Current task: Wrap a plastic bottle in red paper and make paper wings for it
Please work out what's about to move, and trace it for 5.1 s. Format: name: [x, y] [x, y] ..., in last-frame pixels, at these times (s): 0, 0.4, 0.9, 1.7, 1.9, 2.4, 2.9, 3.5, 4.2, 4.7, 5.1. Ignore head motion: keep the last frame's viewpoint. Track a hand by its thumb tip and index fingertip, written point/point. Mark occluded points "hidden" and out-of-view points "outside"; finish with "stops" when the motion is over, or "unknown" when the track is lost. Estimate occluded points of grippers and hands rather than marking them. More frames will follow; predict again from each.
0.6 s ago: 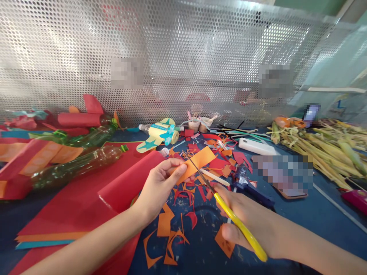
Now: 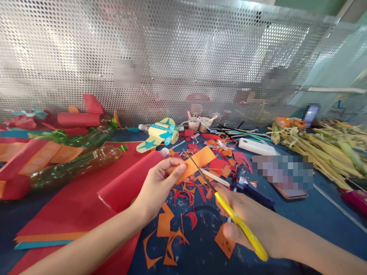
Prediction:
scissors with red and yellow handles: [221, 199] [220, 198] [220, 198] [213, 193] [217, 188] [219, 179] stops
orange paper strip: [195, 163] [195, 163] [195, 163] [190, 164] [185, 173] [193, 196] [192, 206] [195, 214] stops
left hand: [187, 166]/[186, 168] [186, 165]/[185, 166] [186, 164]/[184, 166] [187, 164]/[185, 167] [189, 168]/[188, 170] [200, 199]/[200, 191] [196, 191]/[201, 190] [192, 187]/[198, 187] [193, 223]/[197, 227] [189, 224]/[196, 224] [189, 222]/[196, 222]
right hand: [221, 228]/[209, 205] [221, 227]/[209, 205] [224, 231]/[210, 208] [206, 210]/[214, 207] [207, 191]/[220, 196] [205, 209]/[205, 196] [206, 212]/[201, 211] [206, 219]/[205, 219] [203, 222]/[203, 224] [203, 217]/[198, 213] [203, 217]/[200, 220]

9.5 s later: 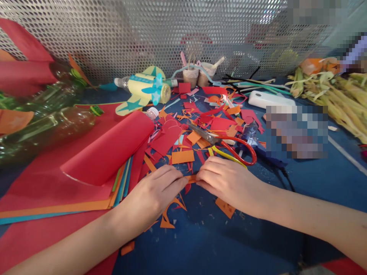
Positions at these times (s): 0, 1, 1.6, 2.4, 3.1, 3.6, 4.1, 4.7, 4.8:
orange paper strip: [192, 179] [192, 184] [192, 183] [192, 188] [193, 187] [195, 188] [193, 193] [192, 185] [191, 186]
left hand: [181, 188]/[192, 183] [182, 189]/[192, 188] [183, 190]/[191, 189] [182, 193]/[192, 190] [180, 193]/[192, 188] [182, 197]/[192, 191] [176, 220]/[188, 209] [171, 193]/[186, 190] [174, 191]/[188, 189]
right hand: [199, 180]/[199, 183] [198, 184]/[201, 186] [199, 186]/[200, 188] [201, 190]/[199, 194] [202, 191]/[200, 192] [198, 191]/[200, 189] [199, 196]/[196, 194] [198, 192]/[199, 188] [198, 191]/[198, 188]

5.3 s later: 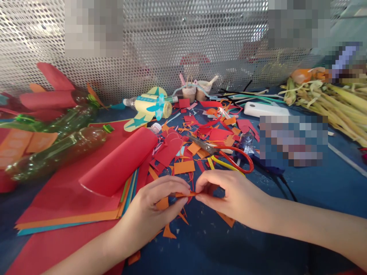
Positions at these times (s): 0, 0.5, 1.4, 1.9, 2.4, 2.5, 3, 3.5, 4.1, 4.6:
left hand: [185, 196]/[191, 198] [184, 195]/[189, 195] [184, 197]/[188, 196] [184, 200]/[189, 201] [184, 201]/[187, 203] [185, 202]/[187, 204] [184, 201]/[189, 202] [180, 196]/[185, 200] [178, 205]/[190, 204] [182, 199]/[187, 202]
right hand: [198, 196]/[199, 197] [198, 199]/[188, 199] [198, 196]/[196, 198] [198, 196]/[197, 199] [200, 199]/[201, 203] [201, 200]/[202, 205] [201, 195]/[198, 198] [199, 193]/[197, 196] [199, 194]/[196, 198] [199, 196]/[195, 199]

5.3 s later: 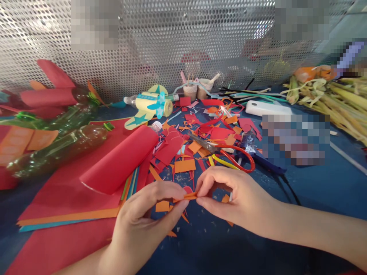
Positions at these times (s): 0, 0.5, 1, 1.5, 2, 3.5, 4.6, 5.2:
orange paper strip: [189, 197] [187, 196] [186, 204] [187, 203] [186, 201] [185, 196] [182, 193] [179, 188]
dark blue hot glue gun: [255, 154] [255, 154] [255, 154] [255, 154] [255, 154] [255, 154] [255, 154] [253, 137]
left hand: [183, 203]/[183, 200] [184, 199]/[181, 193] [189, 206]/[189, 203] [192, 206]/[192, 202] [191, 204]/[190, 199] [190, 199]/[191, 194] [187, 187]/[185, 192] [182, 181]/[182, 187]
right hand: [201, 201]/[202, 202] [198, 200]/[196, 193] [194, 209]/[193, 210] [194, 207]/[195, 209] [195, 205]/[197, 203] [195, 204]/[194, 204] unknown

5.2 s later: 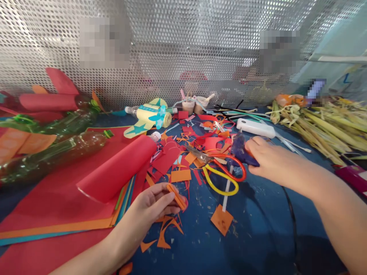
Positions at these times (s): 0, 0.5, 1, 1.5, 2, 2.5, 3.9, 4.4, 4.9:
dark blue hot glue gun: [243, 151] [262, 110] [216, 154] [199, 183] [204, 188] [205, 189] [205, 194] stops
left hand: [181, 190]/[179, 196] [182, 191]/[181, 193] [178, 190]/[178, 190] [178, 189]/[177, 192] [178, 190]/[178, 193] [177, 192]/[174, 188] stops
right hand: [253, 163]/[250, 157] [259, 133]/[271, 115] [221, 159]/[221, 167] [205, 188]/[207, 203] [205, 198]/[211, 211] [207, 199]/[216, 212] [208, 206]/[204, 201] [205, 205]/[199, 201] [205, 205]/[199, 200]

